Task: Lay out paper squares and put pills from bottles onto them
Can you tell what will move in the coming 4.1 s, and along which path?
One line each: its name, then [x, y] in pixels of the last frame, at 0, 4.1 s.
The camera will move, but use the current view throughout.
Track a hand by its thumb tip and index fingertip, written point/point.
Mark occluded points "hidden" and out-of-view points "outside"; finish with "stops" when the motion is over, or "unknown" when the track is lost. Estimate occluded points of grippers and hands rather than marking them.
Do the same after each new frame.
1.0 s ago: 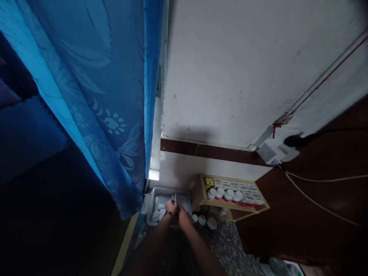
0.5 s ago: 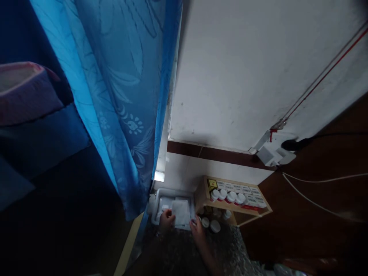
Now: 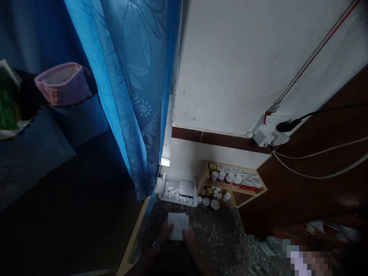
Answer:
stack of white paper squares: [178, 226] [182, 234]
right hand: [182, 229]/[181, 226] [211, 223]/[211, 227]

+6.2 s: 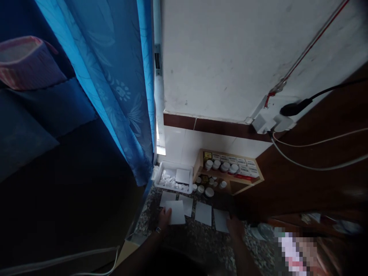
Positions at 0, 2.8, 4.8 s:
stack of white paper squares: [175, 212] [149, 209] hidden
left hand: [173, 207]/[171, 209] [148, 204]/[146, 201] unknown

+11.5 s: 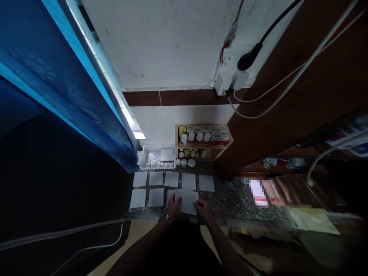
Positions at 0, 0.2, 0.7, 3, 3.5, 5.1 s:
stack of white paper squares: [183, 201] [183, 200] [184, 201] [166, 151] [166, 155] [166, 155]
white paper square: [191, 202] [197, 201] [211, 204] stops
left hand: [182, 197]/[180, 195] [182, 195]/[180, 195] [181, 196]/[179, 195] [163, 151]/[164, 151] [155, 199]/[159, 198] [156, 192]/[157, 184]
right hand: [192, 202]/[194, 206] [200, 200]/[200, 204] [217, 204]/[217, 207] [166, 156]/[165, 154] [184, 206]/[180, 202] [175, 175]/[176, 174]

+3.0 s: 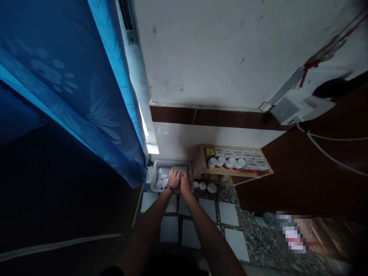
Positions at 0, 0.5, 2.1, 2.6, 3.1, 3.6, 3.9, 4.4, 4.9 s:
white pill bottle with red label: hidden hidden [191, 212] [180, 233] [180, 237] [181, 241] [184, 236] [184, 233] [183, 229]
small bottle cap: hidden hidden [198, 217] [183, 242] [184, 246] [185, 252] [187, 244] [188, 242] [190, 237]
left hand: [179, 173]/[181, 172] [171, 239]/[176, 237] [174, 231]/[175, 218] [184, 240]/[183, 235] [183, 241]/[182, 234] [185, 249]/[187, 235] [187, 245]/[189, 230] [188, 240]/[188, 229] [187, 235]/[187, 226]
right hand: [182, 177]/[180, 174] [206, 248]/[199, 241] [198, 209]/[199, 207] [181, 229]/[184, 231] [184, 241]/[181, 225] [190, 248]/[184, 246] [188, 232]/[188, 228] [192, 240]/[183, 225] [189, 235]/[186, 219]

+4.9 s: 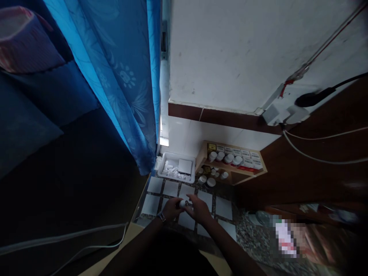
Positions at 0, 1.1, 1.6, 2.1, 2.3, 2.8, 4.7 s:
white paper square: [186, 220] [186, 220] [186, 220] [186, 220] [179, 218] [183, 215] [183, 220]
white pill bottle with red label: [182, 204] [178, 199] [173, 202] [171, 202] [172, 203] [170, 205] [177, 206]
small bottle cap: [187, 203] hidden hidden [217, 188] stops
left hand: [184, 210]/[185, 204] [181, 204]/[180, 196] [175, 207]/[174, 199] [173, 206]/[172, 198] [174, 208]/[174, 199] [172, 210]/[172, 202] [177, 210]/[180, 201]

